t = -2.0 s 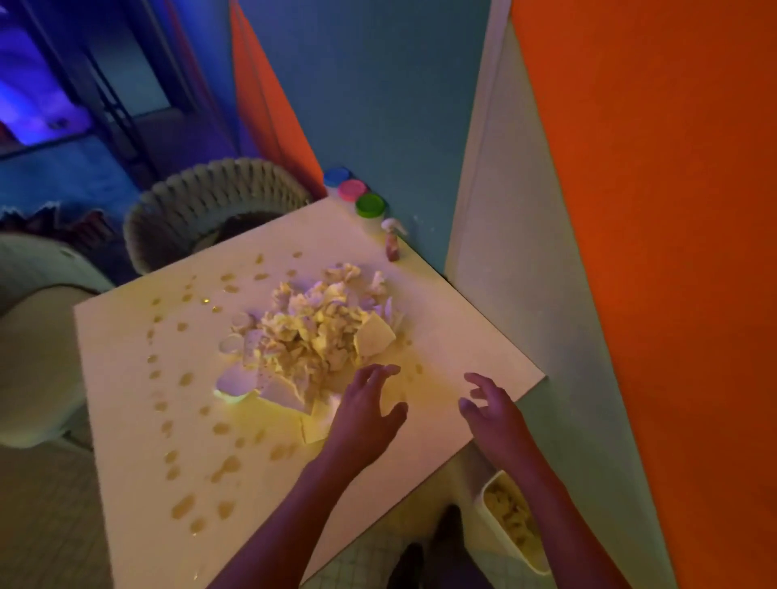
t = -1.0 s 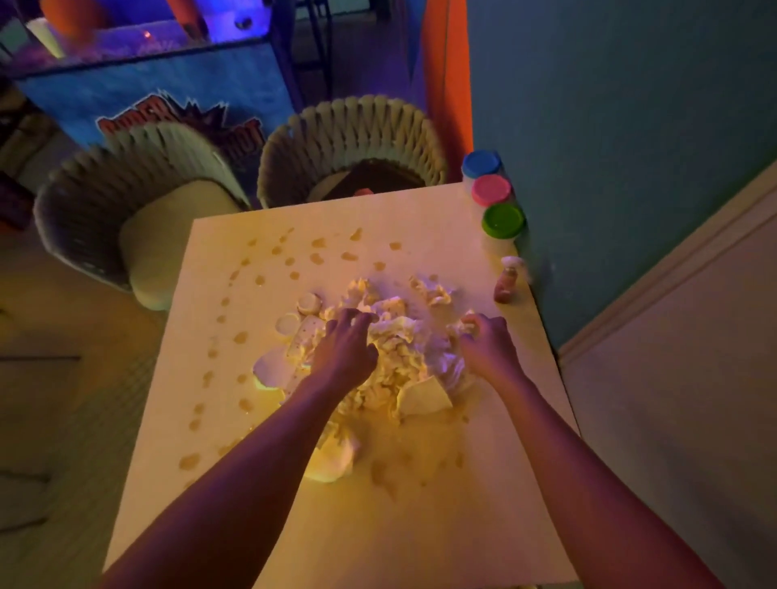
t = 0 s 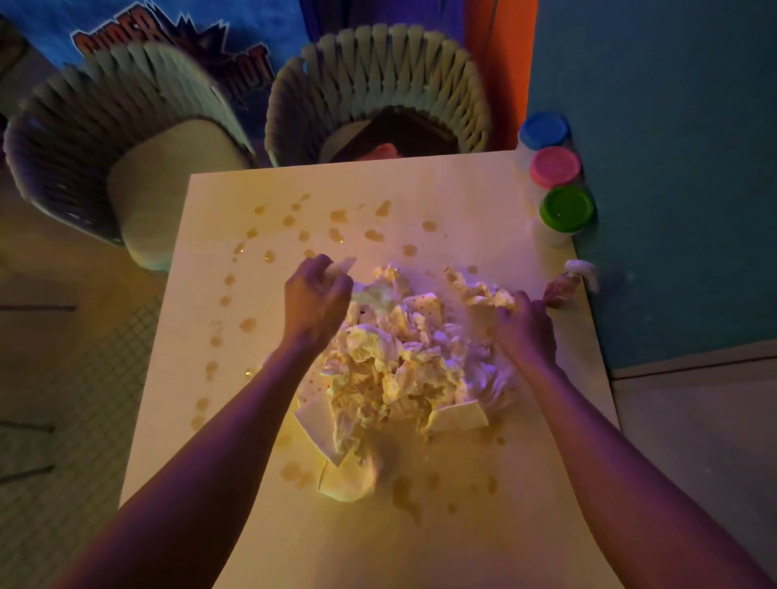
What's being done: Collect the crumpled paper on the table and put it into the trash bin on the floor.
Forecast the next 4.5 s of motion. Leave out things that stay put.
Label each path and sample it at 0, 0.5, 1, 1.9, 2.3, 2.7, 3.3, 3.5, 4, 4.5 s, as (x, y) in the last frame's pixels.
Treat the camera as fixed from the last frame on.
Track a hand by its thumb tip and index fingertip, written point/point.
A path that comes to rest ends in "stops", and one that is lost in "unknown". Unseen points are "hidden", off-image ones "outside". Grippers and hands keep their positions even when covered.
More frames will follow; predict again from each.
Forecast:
bunch of crumpled white paper: (498, 300) (482, 291) (482, 282) (516, 331) (515, 335) (487, 341) (469, 346) (468, 344) (507, 352) (546, 406)
bunch of crumpled white and pale green paper: (340, 268) (374, 279) (359, 277) (391, 285) (337, 287) (335, 321) (329, 317) (324, 324) (329, 371) (373, 421)
left hand: (343, 277)/(340, 287) (382, 283)/(366, 273) (362, 276)/(365, 272) (404, 280)/(392, 275) (343, 268)/(348, 272) (356, 323)/(352, 294) (344, 297)/(342, 295) (333, 299)/(329, 292) (343, 332)/(342, 322) (403, 383)/(388, 375)
right hand: (504, 307)/(510, 302) (467, 285)/(495, 291) (474, 287)/(490, 278) (488, 335)/(499, 334) (499, 331)/(507, 326) (469, 347)/(475, 331) (442, 346)/(462, 351) (469, 337)/(475, 350) (521, 335)/(525, 325) (550, 401)/(562, 390)

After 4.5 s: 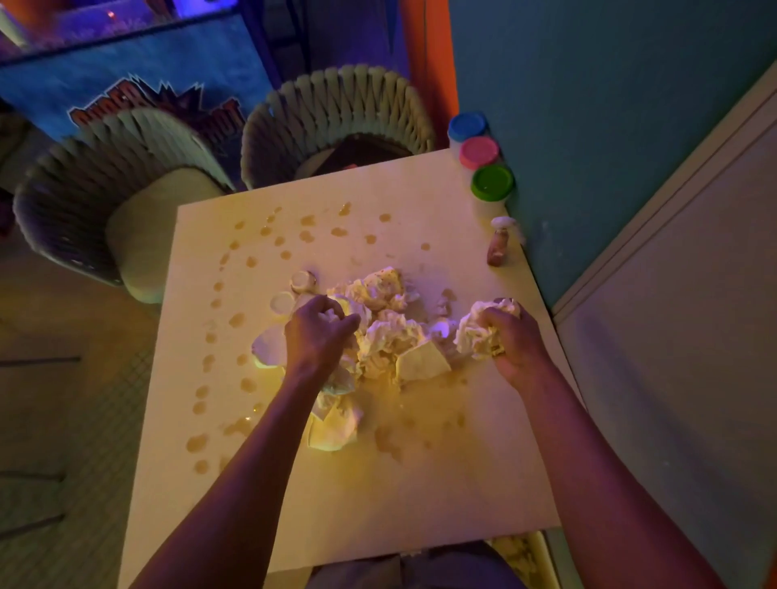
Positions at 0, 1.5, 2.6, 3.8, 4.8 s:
bunch of crumpled white paper: (482, 329) (452, 316) (455, 309) (449, 395) outside
bunch of crumpled white and pale green paper: (336, 352) (305, 379) (331, 367) (325, 382) outside
left hand: (359, 321)/(346, 318) (311, 356)/(316, 351) (340, 366)/(329, 363) (347, 362)/(342, 362) outside
right hand: (478, 318)/(488, 309) (436, 290)/(442, 282) (443, 289)/(448, 284) (440, 373)/(445, 364) outside

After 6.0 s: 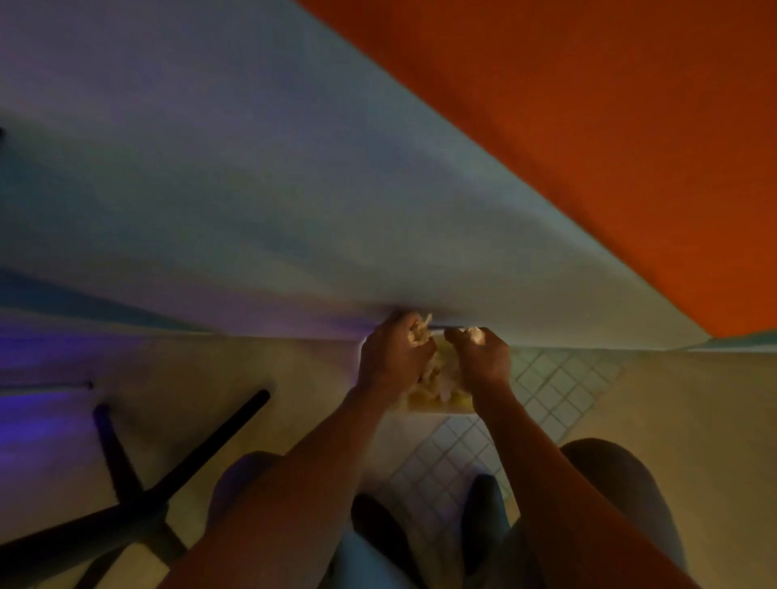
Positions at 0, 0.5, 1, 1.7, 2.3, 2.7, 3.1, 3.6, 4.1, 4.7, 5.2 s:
bunch of crumpled white paper: (461, 358) hidden hidden (414, 364) hidden hidden hidden hidden hidden hidden hidden
bunch of crumpled white and pale green paper: (421, 346) (416, 362) (404, 363) (368, 368) hidden hidden hidden hidden hidden hidden hidden
left hand: (431, 341)/(418, 336) (428, 362)/(424, 342) (409, 366)/(411, 348) (379, 434)/(365, 381) unknown

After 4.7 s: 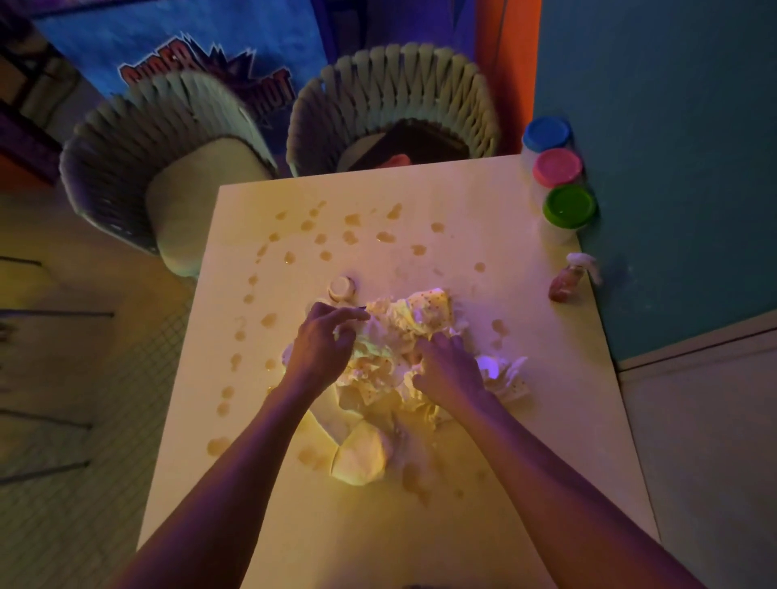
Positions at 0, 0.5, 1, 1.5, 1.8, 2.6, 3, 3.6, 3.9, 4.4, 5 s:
wad of crumpled paper with orange scrap: (420, 362) (424, 337) (399, 315) (409, 326) (415, 318) (433, 308) (430, 315) (402, 328) (404, 325) (429, 315) (445, 369)
wad of crumpled white paper: (362, 349) (335, 354) (332, 337) (353, 336) (341, 336) (377, 300) (389, 318) (349, 320) (371, 335) (348, 332) (335, 371)
left hand: (347, 328)/(367, 316) (335, 343)/(316, 334) (335, 347)/(340, 327) (352, 341)/(348, 332) (339, 344)/(341, 329) (381, 298)/(378, 286) (395, 324)/(380, 315) (353, 329)/(356, 310) (377, 339)/(367, 326) (360, 327)/(336, 339) (340, 369)/(347, 371)
right hand: (418, 375)/(418, 353) (435, 344)/(420, 344) (390, 329)/(406, 300) (405, 338)/(415, 316) (405, 316)/(425, 316) (421, 328)/(430, 298) (423, 328)/(423, 304) (395, 336)/(404, 326) (407, 328)/(411, 318) (417, 319)/(427, 304) (401, 372)/(419, 372)

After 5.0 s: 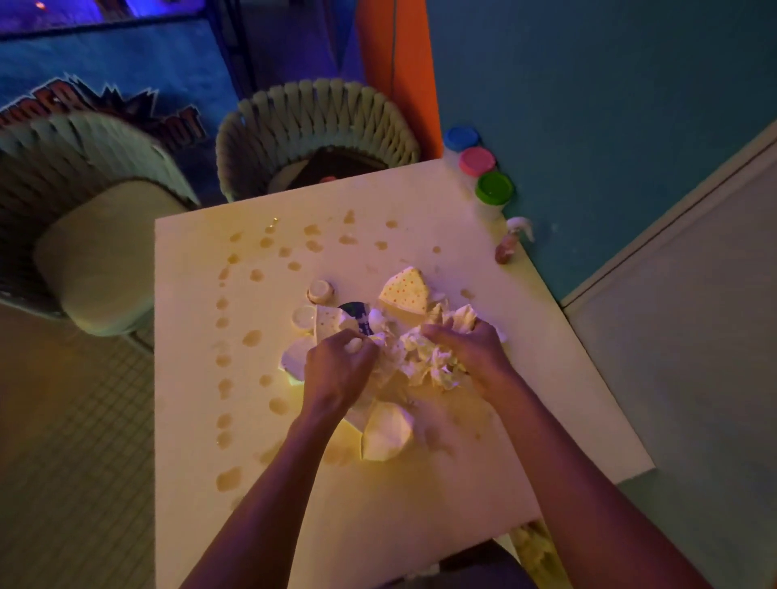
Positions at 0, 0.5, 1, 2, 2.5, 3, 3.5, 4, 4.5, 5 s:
wad of crumpled paper with orange scrap: (456, 323) (626, 444) outside outside outside (560, 568) (552, 567) (552, 567) (552, 567) hidden
wad of crumpled white paper: (364, 349) (475, 392) (617, 555) outside (539, 539) (525, 526) (514, 521) (514, 521) (514, 521) hidden
left hand: (373, 342)/(373, 347) (521, 405)/(504, 405) outside outside (563, 560)/(564, 550) (545, 537)/(534, 534) (538, 549)/(533, 534) outside/(569, 570) outside (565, 553)/(566, 493)
right hand: (424, 332)/(438, 329) (558, 409)/(580, 403) outside outside (578, 572)/(581, 576) (549, 556)/(552, 559) (547, 558)/(555, 563) outside outside (609, 551)/(621, 515)

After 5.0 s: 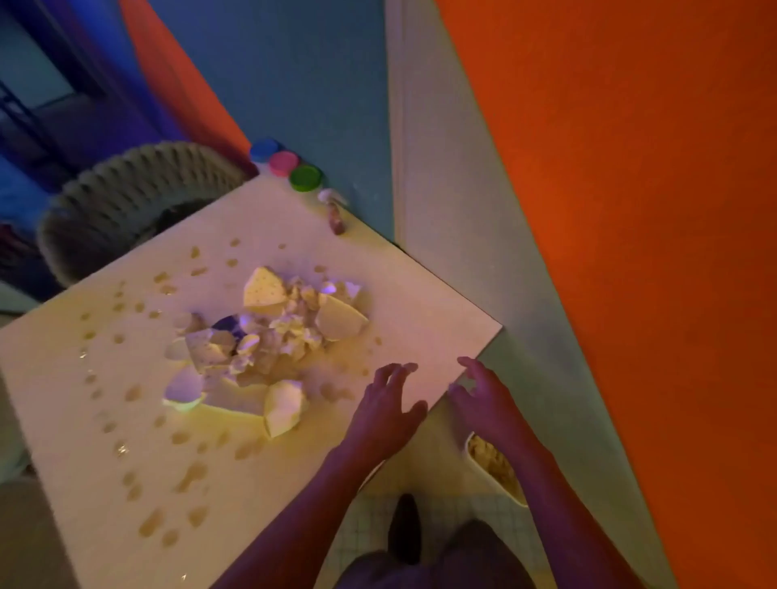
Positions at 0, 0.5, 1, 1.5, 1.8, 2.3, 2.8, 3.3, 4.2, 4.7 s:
bunch of crumpled paper scraps: (295, 328) (295, 328) (295, 328) (280, 328) (283, 332) (306, 295) (312, 292) (304, 292) (316, 292) (325, 296)
small wad of crumpled white paper: (243, 359) (243, 359) (243, 359) (247, 364) (237, 351) (260, 323) (252, 314) (258, 335) (245, 335) (285, 342)
left hand: (424, 404)/(413, 364) (314, 376)/(295, 350) (256, 355)/(235, 346) (251, 361)/(240, 354) (239, 345)/(235, 342) (260, 318)/(249, 316) (251, 309)/(254, 308) (260, 328)/(255, 326) (244, 332)/(242, 335) (278, 333)/(279, 353)
right hand: (452, 386)/(457, 359) (358, 345)/(359, 323) (300, 324)/(291, 306) (286, 323)/(273, 310) (286, 323)/(281, 318) (300, 280)/(296, 291) (296, 264)/(304, 284) (287, 285)/(294, 275) (291, 274)/(301, 281) (303, 281)/(303, 286)

